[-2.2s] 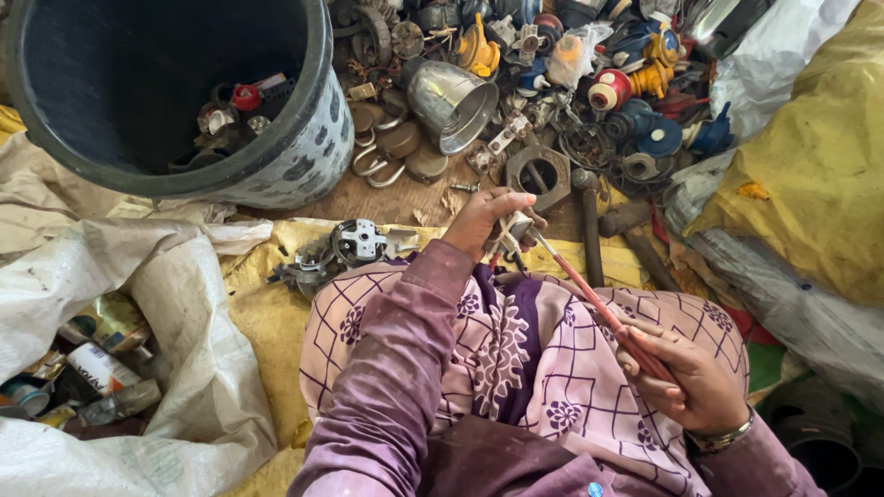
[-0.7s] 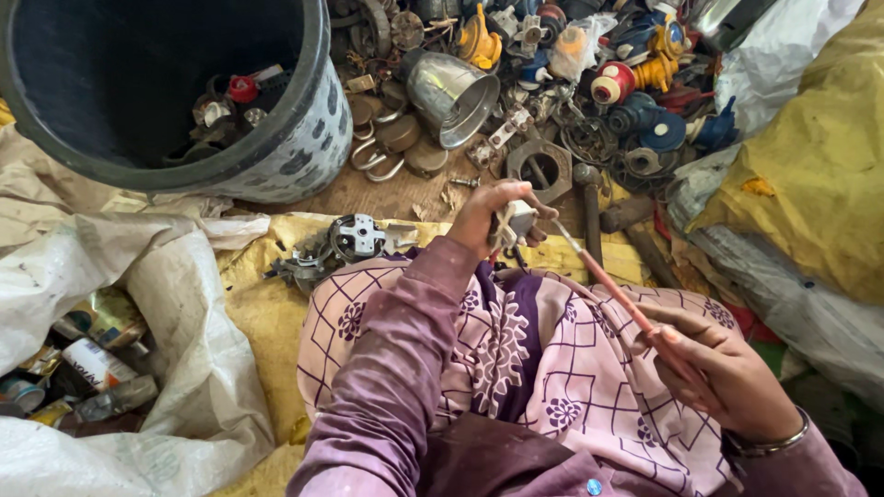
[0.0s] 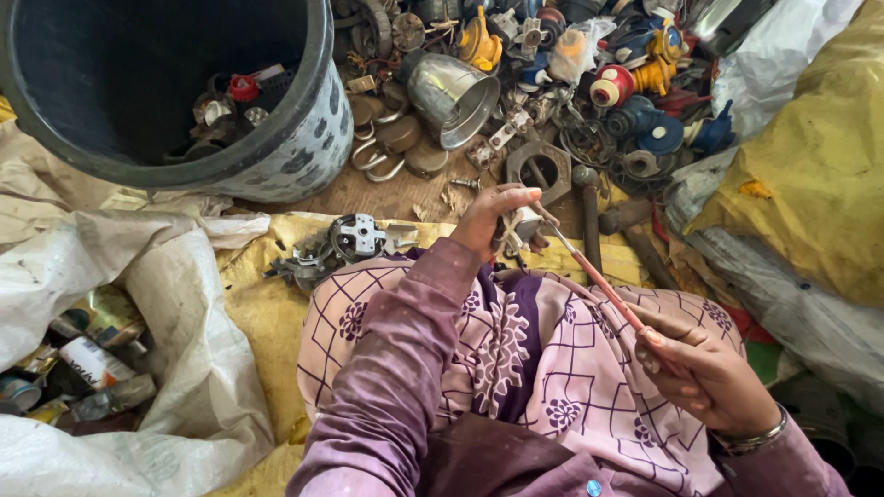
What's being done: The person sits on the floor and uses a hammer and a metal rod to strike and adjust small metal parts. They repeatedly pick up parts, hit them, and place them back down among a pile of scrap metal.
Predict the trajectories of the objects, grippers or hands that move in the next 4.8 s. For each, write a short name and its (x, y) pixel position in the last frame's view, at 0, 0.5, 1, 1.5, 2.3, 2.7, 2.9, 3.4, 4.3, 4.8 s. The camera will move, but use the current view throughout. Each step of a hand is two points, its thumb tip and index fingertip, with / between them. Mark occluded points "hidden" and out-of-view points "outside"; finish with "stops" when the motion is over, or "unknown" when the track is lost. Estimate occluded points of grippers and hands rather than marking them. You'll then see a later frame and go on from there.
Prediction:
red-handled screwdriver: (616, 300) (618, 304) (616, 301) (607, 290) (600, 284) (584, 293) (606, 292) (577, 304) (584, 327) (583, 302)
beige ceramic switch block: (522, 229) (521, 230) (525, 232) (519, 230) (517, 241) (518, 241) (516, 225) (495, 204) (521, 232) (521, 223)
left hand: (528, 193)/(539, 199) (531, 193)/(542, 204) (541, 201)/(541, 208) (533, 198)/(533, 206) (538, 204)/(531, 221) (536, 203)/(530, 220) (525, 192)/(529, 209) (482, 159)/(515, 178) (542, 194)/(536, 209) (533, 182)/(531, 197)
right hand: (662, 342)/(628, 307) (661, 340)/(627, 309) (659, 335)/(623, 308) (645, 331)/(619, 302) (646, 326)/(611, 290) (600, 332)/(595, 299) (640, 318)/(611, 299) (598, 354)/(589, 311) (618, 348)/(586, 327) (619, 329)/(592, 310)

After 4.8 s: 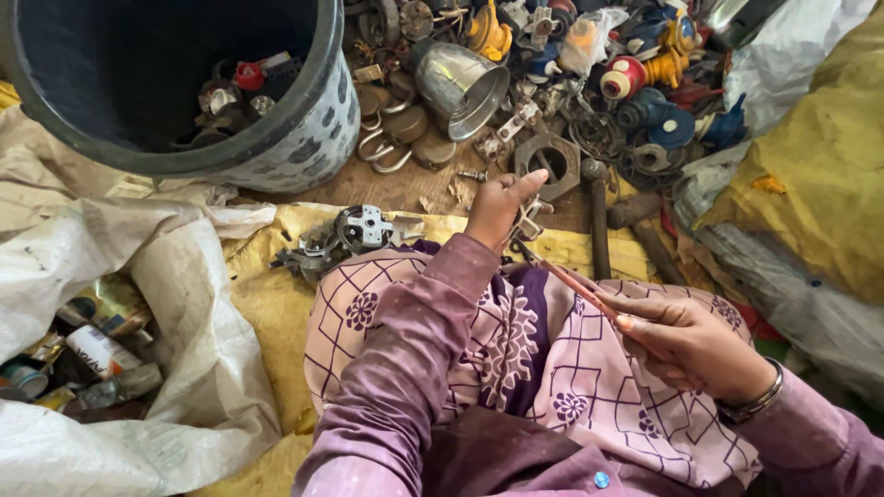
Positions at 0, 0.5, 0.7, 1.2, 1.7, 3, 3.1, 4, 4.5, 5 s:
red-handled screwdriver: (590, 297) (583, 287) (581, 285) (588, 300) (595, 306) (608, 301) (606, 299) (607, 303) (595, 294) (589, 284)
beige ceramic switch block: (528, 217) (524, 214) (523, 215) (521, 204) (527, 203) (529, 201) (523, 197) (542, 211) (533, 204) (522, 199)
left hand: (541, 176)/(538, 191) (534, 170)/(532, 186) (533, 170)/(534, 184) (522, 162)/(533, 170) (523, 163)/(541, 173) (524, 158)/(543, 176) (515, 152)/(540, 172) (552, 171)/(555, 183) (541, 167)/(538, 177) (524, 160)/(522, 172)
right hand: (626, 324)/(599, 305) (614, 330)/(598, 302) (621, 333)/(594, 288) (619, 361)/(596, 299) (635, 347)/(602, 319) (658, 330)/(625, 320) (656, 332)/(621, 321) (653, 334)/(619, 317) (634, 320)/(602, 305) (616, 306)/(592, 288)

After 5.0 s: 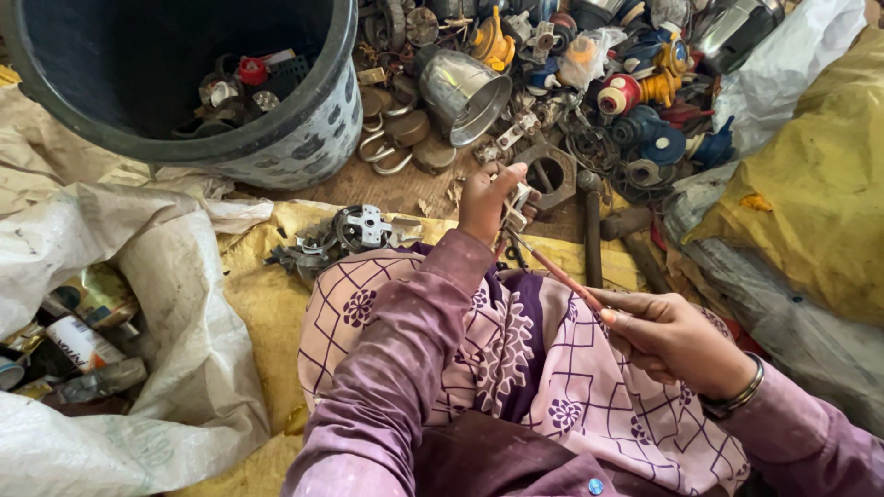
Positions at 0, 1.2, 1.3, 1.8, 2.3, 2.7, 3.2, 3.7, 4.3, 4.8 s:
red-handled screwdriver: (581, 293) (582, 289) (581, 296) (568, 302) (568, 305) (559, 290) (548, 272) (546, 291) (654, 249) (574, 264)
beige ceramic switch block: (518, 207) (501, 183) (503, 184) (510, 193) (509, 198) (515, 197) (521, 203) (503, 200) (512, 211) (489, 192)
left hand: (521, 169)/(519, 181) (484, 168)/(494, 164) (487, 172)/(495, 165) (493, 188)/(498, 171) (490, 191)/(495, 172) (495, 191)/(505, 179) (494, 196)/(507, 184) (488, 190)/(506, 169) (507, 193)/(516, 182) (478, 173)/(492, 174)
right hand: (608, 315)/(584, 297) (607, 334)/(592, 311) (601, 337)/(588, 311) (588, 344)/(576, 320) (584, 348)/(577, 319) (601, 314)/(596, 301) (552, 323)/(556, 287) (564, 344)/(565, 307) (639, 318)/(650, 282) (589, 329)/(586, 302)

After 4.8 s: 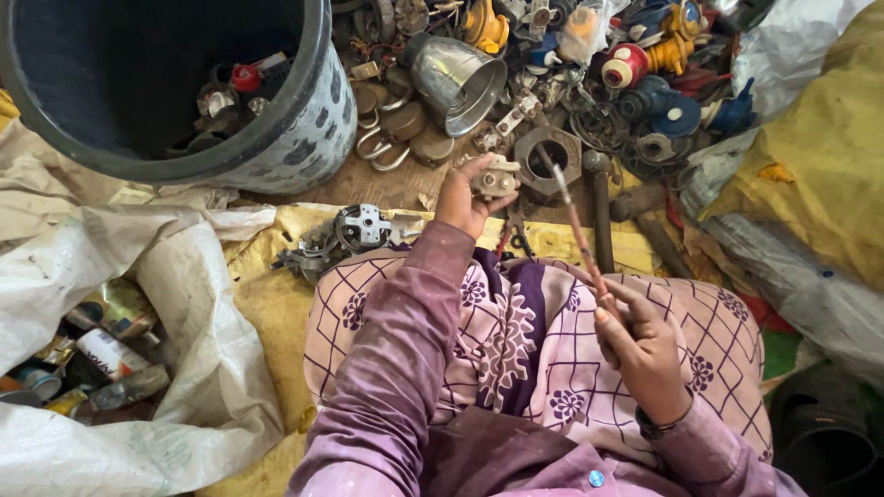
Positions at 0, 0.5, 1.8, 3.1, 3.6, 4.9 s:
red-handled screwdriver: (584, 248) (568, 264) (556, 288) (576, 266) (577, 270) (449, 142)
beige ceramic switch block: (496, 178) (499, 177) (500, 169) (503, 225) (446, 182) hidden
left hand: (483, 160)/(498, 159) (483, 160)/(501, 156) (502, 160)/(490, 150) (502, 241)/(494, 208) (465, 202)/(458, 180) (462, 153)/(456, 144)
right hand: (603, 315)/(599, 286) (587, 322)/(583, 290) (576, 330)/(568, 309) (588, 311)/(581, 290) (590, 312)/(581, 295) (445, 147)/(441, 123)

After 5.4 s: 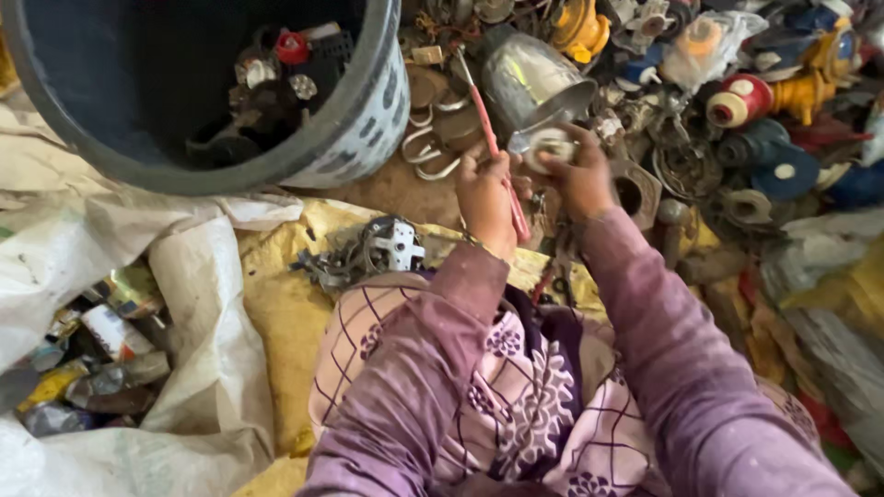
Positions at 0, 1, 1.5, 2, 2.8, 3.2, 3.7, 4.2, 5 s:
red-handled screwdriver: (493, 146) (495, 149) (500, 149) (502, 149) (507, 150) (508, 154) (543, 206) (549, 251) (549, 251)
round white ceramic socket: (548, 149) (584, 178) (602, 193) (599, 195) (607, 195) stops
dark ball-peen hammer: (671, 242) (671, 242) (671, 242) (671, 242) (671, 242) (671, 242) (674, 233) (643, 208) (844, 196)
left hand: (502, 155)/(499, 144) (499, 153)/(495, 140) (503, 154)/(498, 140) (506, 153)/(501, 140) (511, 156)/(508, 141) (510, 153)/(507, 140) (524, 203)/(527, 181) (538, 186)/(524, 172) (533, 183)/(522, 178)
right hand: (539, 149)/(541, 128) (636, 207)/(633, 162) (575, 204)/(618, 155) (624, 172)/(639, 172) (587, 204)/(619, 178) (635, 238)/(689, 216) (659, 238)/(660, 255) (613, 222)/(642, 234) (722, 178)/(731, 188)

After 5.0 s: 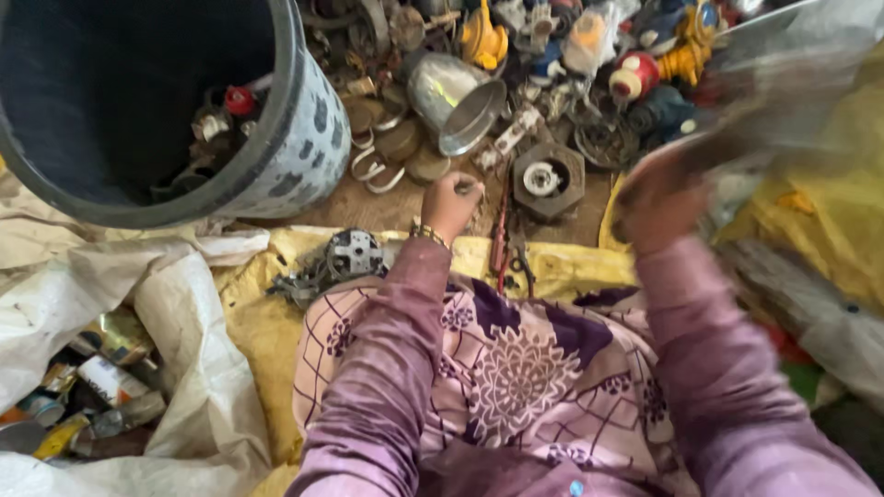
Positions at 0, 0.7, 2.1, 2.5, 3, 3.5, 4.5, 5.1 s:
round white ceramic socket: (540, 178) (540, 178) (540, 178) (540, 178) (540, 178) (553, 177) (520, 199) (547, 181)
dark ball-peen hammer: (732, 135) (805, 141) hidden hidden (642, 245) stops
left hand: (485, 184)/(476, 182) (476, 184)/(471, 185) (308, 154)/(299, 146) (341, 147)/(332, 138) (360, 147)/(354, 136) (429, 140)/(433, 133) (517, 197)/(520, 189) (508, 195)/(492, 187)
right hand: (640, 144)/(653, 152) (827, 164)/(778, 148) (570, 182)/(583, 165) (538, 170)/(556, 153) (493, 186)/(494, 176) (577, 163)/(560, 157) (543, 205)/(531, 197) (540, 192)/(555, 170)

